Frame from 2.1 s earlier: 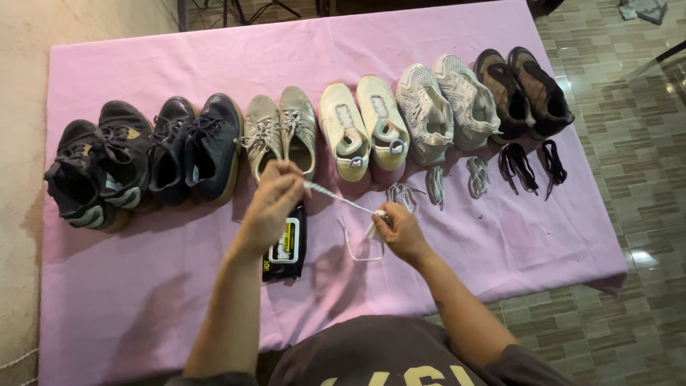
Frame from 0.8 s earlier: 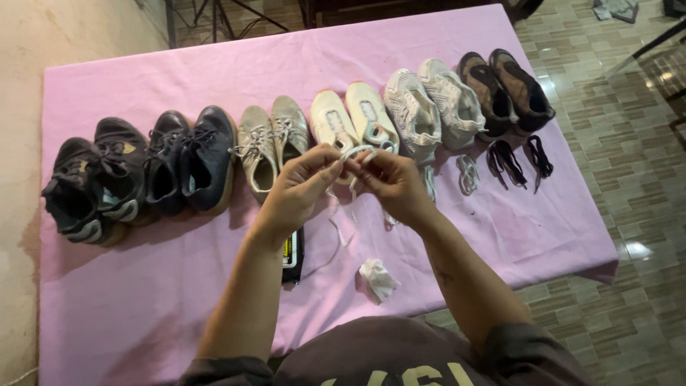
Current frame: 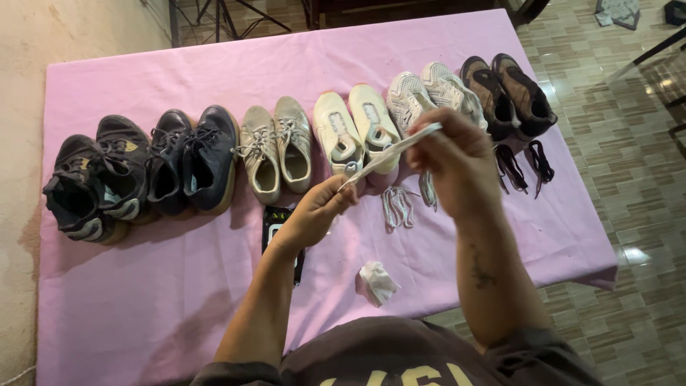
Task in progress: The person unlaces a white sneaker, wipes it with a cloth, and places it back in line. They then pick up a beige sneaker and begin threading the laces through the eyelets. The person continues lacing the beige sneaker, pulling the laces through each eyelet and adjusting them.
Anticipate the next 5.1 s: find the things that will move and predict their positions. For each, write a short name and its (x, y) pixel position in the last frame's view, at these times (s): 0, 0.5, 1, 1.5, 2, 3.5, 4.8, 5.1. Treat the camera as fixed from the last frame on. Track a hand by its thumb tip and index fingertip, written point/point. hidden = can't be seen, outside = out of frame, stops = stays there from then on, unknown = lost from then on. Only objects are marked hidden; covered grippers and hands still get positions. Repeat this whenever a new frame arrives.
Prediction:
white shoelace: (386, 155) (366, 190) (341, 194) (354, 193) (365, 230) (356, 220) stops
white cleaning wipe: (377, 282) (377, 282) (377, 282) (377, 282) (377, 282) (384, 279) (307, 267) (313, 263)
black pack of wipes: (277, 236) (277, 236) (277, 236) (277, 236) (277, 236) (294, 242) (186, 275) (186, 275)
beige sneaker's shoelace: (292, 131) (292, 131) (292, 131) (292, 131) (292, 131) (292, 131) (270, 136) (274, 133)
left hand: (353, 193)/(353, 203) (313, 173)/(320, 172) (336, 170)/(343, 160) (335, 200)/(335, 188) (370, 242)/(363, 227) (308, 250)/(264, 233) (306, 197)/(298, 173) (301, 185)/(307, 182)
right hand: (426, 132)/(419, 131) (424, 205)/(419, 206) (357, 219)/(366, 171) (382, 179)/(367, 184) (370, 205)/(366, 210) (384, 282)/(380, 260) (338, 254)/(339, 247) (345, 259)/(345, 243)

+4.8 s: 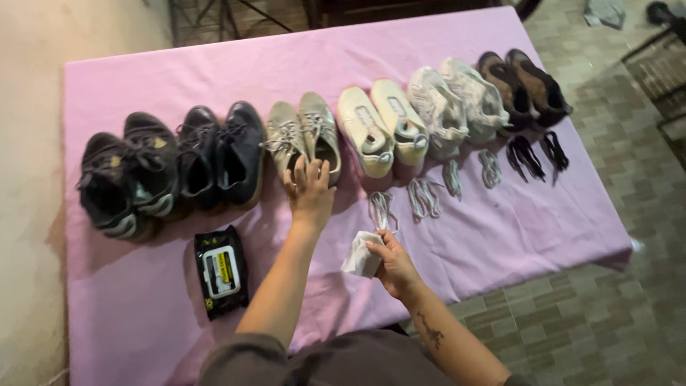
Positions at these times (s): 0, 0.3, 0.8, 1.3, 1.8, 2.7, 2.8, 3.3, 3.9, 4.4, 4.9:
white cleaning wipe: (363, 254) (372, 249) (384, 238) (372, 274) (366, 279) (339, 299) stops
beige sneaker: (319, 135) (319, 133) (332, 215) (329, 257) (329, 260) (330, 261) (330, 261) (332, 257) stops
beige sneaker's shoelace: (317, 125) (317, 122) (328, 208) (324, 254) (325, 256) (324, 261) (324, 261) (324, 253) (324, 252) (324, 252) (330, 253)
left hand: (333, 189)/(325, 164) (327, 177)/(332, 173) (341, 273)/(350, 266) (356, 324)/(349, 314) (334, 270)/(322, 267) (269, 284)/(261, 291) (264, 284)/(256, 288) (335, 280)/(317, 245) (319, 277)/(312, 247) (323, 278)/(324, 264) (319, 275)/(310, 271)
right hand: (370, 243)/(370, 236) (378, 247)/(376, 232) (397, 229)/(400, 216) (385, 261)/(382, 251) (350, 262)/(349, 250) (411, 234)/(409, 232) (412, 234)/(410, 229) (342, 275)/(345, 258) (349, 270)/(343, 250) (348, 271)/(346, 265) (371, 251)/(380, 251)

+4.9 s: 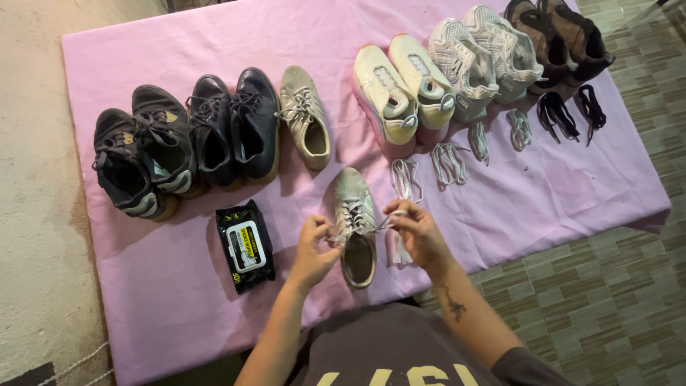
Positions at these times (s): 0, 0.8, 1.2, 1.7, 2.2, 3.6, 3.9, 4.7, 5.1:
left hand: (340, 245)/(332, 242) (357, 244)/(338, 209) (344, 241)/(318, 214) (344, 238)/(323, 223) (349, 238)/(326, 223) (346, 237)/(324, 221) (346, 237)/(326, 219) (339, 235)/(332, 226) (347, 235)/(345, 222)
right hand: (394, 220)/(403, 220) (356, 237)/(355, 214) (357, 234)/(350, 217) (363, 236)/(361, 232) (392, 228)/(385, 224) (411, 215)/(408, 219) (391, 218)/(391, 204) (370, 237)/(373, 234) (401, 204)/(404, 190)

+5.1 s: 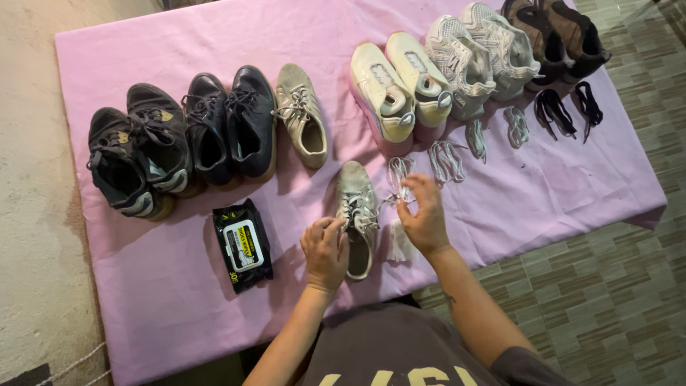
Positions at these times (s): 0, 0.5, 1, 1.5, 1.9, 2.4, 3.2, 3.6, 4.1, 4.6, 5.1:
beige sneaker's shoelace: (360, 212) (356, 210) (349, 212) (341, 213) (350, 204) (346, 214) (344, 211) (347, 205) (347, 206) (344, 210) (336, 214)
left hand: (346, 234)/(344, 221) (351, 231)/(351, 226) (353, 237)/(347, 228) (315, 230)/(311, 225) (361, 230)/(356, 221) (336, 248)/(332, 246) (343, 238)/(338, 225) (355, 235)/(350, 224) (354, 232)/(353, 232) (345, 233)/(342, 238) (295, 221)/(274, 204)
right hand: (400, 203)/(403, 189) (362, 238)/(370, 234) (362, 234)/(369, 236) (366, 229)/(372, 230) (367, 230)/(371, 230) (370, 227)/(376, 229) (360, 223)/(364, 218) (363, 216)/(369, 217) (358, 218)/(366, 223) (361, 230)/(366, 220) (356, 234)/(358, 217)

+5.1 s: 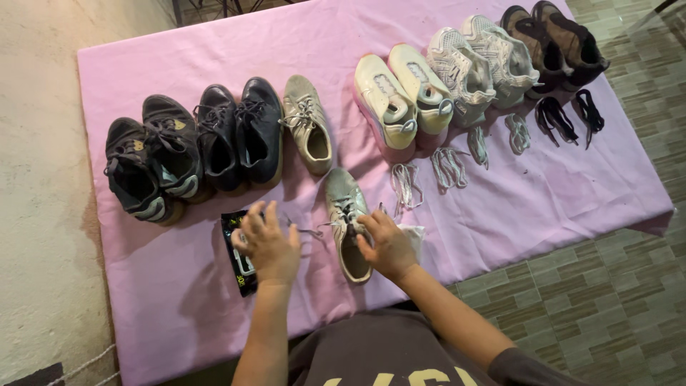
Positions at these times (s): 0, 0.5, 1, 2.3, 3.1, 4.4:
left hand: (298, 226)/(278, 209) (341, 231)/(330, 230) (339, 229)/(330, 229) (332, 228)/(325, 229) (335, 230)/(327, 230) (323, 230)/(317, 228)
right hand: (359, 238)/(360, 222) (350, 226)/(349, 219) (349, 226)/(352, 223) (377, 217)/(379, 213) (341, 228)/(340, 219) (369, 255)/(373, 251)

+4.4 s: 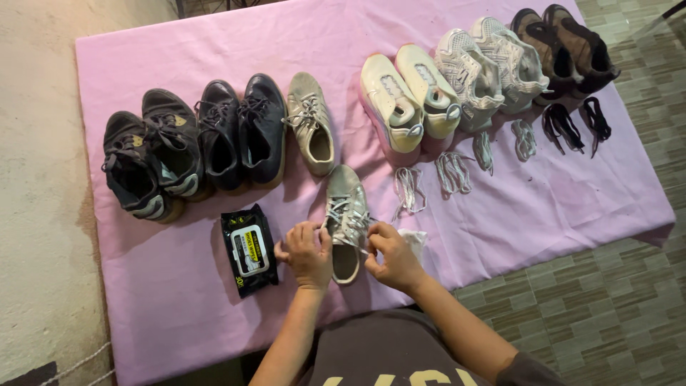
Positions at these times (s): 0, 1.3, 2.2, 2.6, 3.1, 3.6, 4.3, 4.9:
left hand: (326, 230)/(319, 227) (350, 231)/(349, 221) (335, 228)/(335, 226) (331, 223)/(330, 217) (353, 230)/(354, 228) (276, 229)/(281, 231) (353, 228)/(354, 224) (311, 223)/(306, 228)
right hand: (371, 257)/(375, 253) (371, 226)/(375, 213) (380, 220)/(384, 210) (368, 228)/(371, 217) (367, 231)/(369, 219) (373, 228)/(376, 217) (367, 229)/(369, 217) (382, 222)/(386, 212)

